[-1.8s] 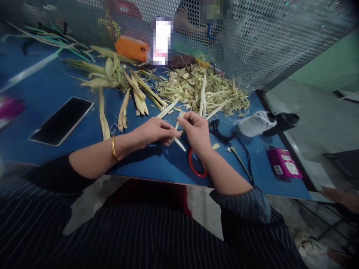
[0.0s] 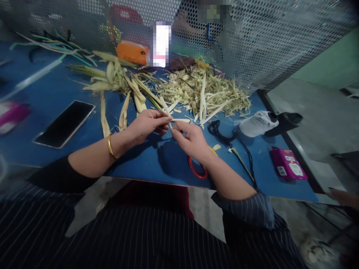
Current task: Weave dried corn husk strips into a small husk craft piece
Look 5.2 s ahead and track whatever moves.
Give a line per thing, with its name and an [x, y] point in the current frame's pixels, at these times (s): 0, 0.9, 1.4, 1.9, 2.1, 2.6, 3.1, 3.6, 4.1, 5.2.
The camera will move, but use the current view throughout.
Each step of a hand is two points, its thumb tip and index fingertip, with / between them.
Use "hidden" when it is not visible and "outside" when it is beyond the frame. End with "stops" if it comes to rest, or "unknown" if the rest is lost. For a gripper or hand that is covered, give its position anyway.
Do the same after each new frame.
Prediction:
woven narrow corn husk strips: [170, 120] [173, 130] [167, 121] [153, 110] [149, 106] [148, 106] [163, 124] [163, 124] [163, 124] hidden
wide tapered pale corn husk: [203, 99] [203, 99] [203, 99] [203, 99] [205, 98] [204, 96] [214, 82] [185, 95] [184, 101] [195, 102]
left hand: [178, 119]/[171, 124] [179, 128]/[176, 132] [176, 118]/[172, 120] [158, 107]/[161, 102] [152, 106]/[156, 99] [146, 108]/[156, 99] [151, 107]/[162, 105] [184, 104]/[179, 108] [183, 105]/[177, 112] [181, 108]/[178, 114]
right hand: [173, 131]/[178, 139] [181, 115]/[183, 124] [170, 127]/[174, 137] [204, 114]/[202, 114] [207, 113]/[205, 112] [205, 114]/[204, 117] [203, 106]/[204, 108] [181, 120]/[185, 121] [186, 115]/[185, 122] [188, 112]/[189, 117]

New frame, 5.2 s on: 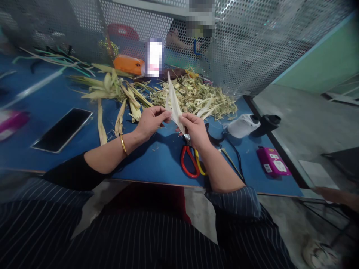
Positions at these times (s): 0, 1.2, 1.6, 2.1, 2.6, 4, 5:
wide tapered pale corn husk: [175, 106] [197, 88] [189, 102] [181, 102] [183, 120] [168, 112] [167, 114]
scissors with red and yellow handles: [190, 154] [190, 154] [190, 154] [190, 154] [190, 154] [189, 147] [187, 145]
left hand: [172, 113]/[170, 118] [199, 104]/[191, 108] [187, 110]/[183, 112] [180, 108]/[176, 112] [178, 117]/[174, 121] [169, 106]/[166, 116] [172, 111]/[170, 118]
right hand: [178, 116]/[179, 120] [194, 111]/[195, 114] [186, 111]/[189, 115] [189, 112]/[188, 117] [181, 119]/[183, 117] [193, 158]/[195, 145] [178, 142]/[181, 138]

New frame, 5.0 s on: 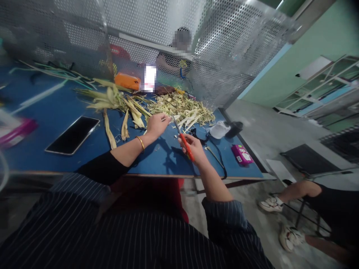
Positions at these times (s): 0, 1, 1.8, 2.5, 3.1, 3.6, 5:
wide tapered pale corn husk: [171, 119] [168, 117] [168, 117] [170, 119] [172, 118] [171, 116] [163, 110]
scissors with red and yellow handles: [184, 141] [182, 149] stops
left hand: [170, 118]/[169, 124] [169, 114]/[167, 117] [168, 114]/[166, 117] [172, 116]/[169, 119] [174, 121]/[170, 120] [169, 117]/[165, 118] [172, 117]/[168, 119]
right hand: [177, 141]/[178, 138] [169, 113]/[172, 117] [170, 121]/[168, 120] [174, 118]/[175, 119] [176, 116]/[178, 119] [178, 115]/[180, 115] [170, 119]/[172, 122]

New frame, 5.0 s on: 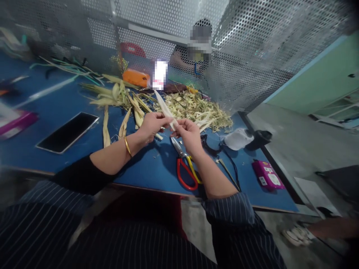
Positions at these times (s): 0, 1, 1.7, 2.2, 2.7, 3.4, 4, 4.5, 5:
wide tapered pale corn husk: [166, 111] [169, 107] [179, 104] [180, 102] [180, 105] [175, 101] [182, 99] [186, 100] [181, 103]
left hand: [176, 119]/[172, 122] [178, 122]/[172, 124] [180, 122]/[174, 122] [180, 123]/[176, 122] [181, 124]/[175, 123] [178, 123]/[175, 122] [181, 122]/[179, 122] [184, 126]/[177, 123] [178, 121]/[174, 122]
right hand: [174, 122]/[175, 125] [176, 127]/[173, 129] [179, 124]/[178, 127] [179, 123]/[184, 126] [180, 124]/[184, 123] [181, 124]/[179, 126] [180, 124]/[181, 125] [181, 123]/[183, 124] [180, 123]/[185, 120]

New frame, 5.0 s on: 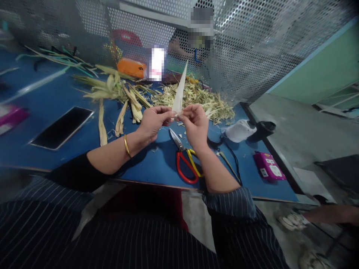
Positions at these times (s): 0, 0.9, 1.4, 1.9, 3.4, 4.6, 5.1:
right hand: [179, 115]/[185, 112] [181, 114]/[182, 116] [179, 114]/[180, 116] [180, 116]/[178, 118] [181, 115]/[181, 117] [180, 116]/[181, 119] [178, 116]/[181, 113]

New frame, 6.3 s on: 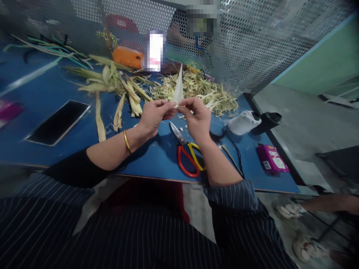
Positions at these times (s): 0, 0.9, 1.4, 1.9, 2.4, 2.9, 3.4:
wide tapered pale corn husk: [178, 91] [178, 93] [183, 97] [178, 95] [182, 98] [186, 102] [173, 94]
left hand: [178, 103]/[174, 108] [178, 101]/[175, 106] [180, 105]/[176, 108] [178, 103]/[173, 110] [181, 105]/[177, 107] [181, 103]/[175, 106] [169, 97]/[168, 99]
right hand: [180, 107]/[181, 108] [179, 105]/[183, 103] [179, 106]/[185, 100] [179, 109]/[180, 107] [180, 105]/[183, 111] [180, 108]/[184, 110] [183, 129]/[186, 124]

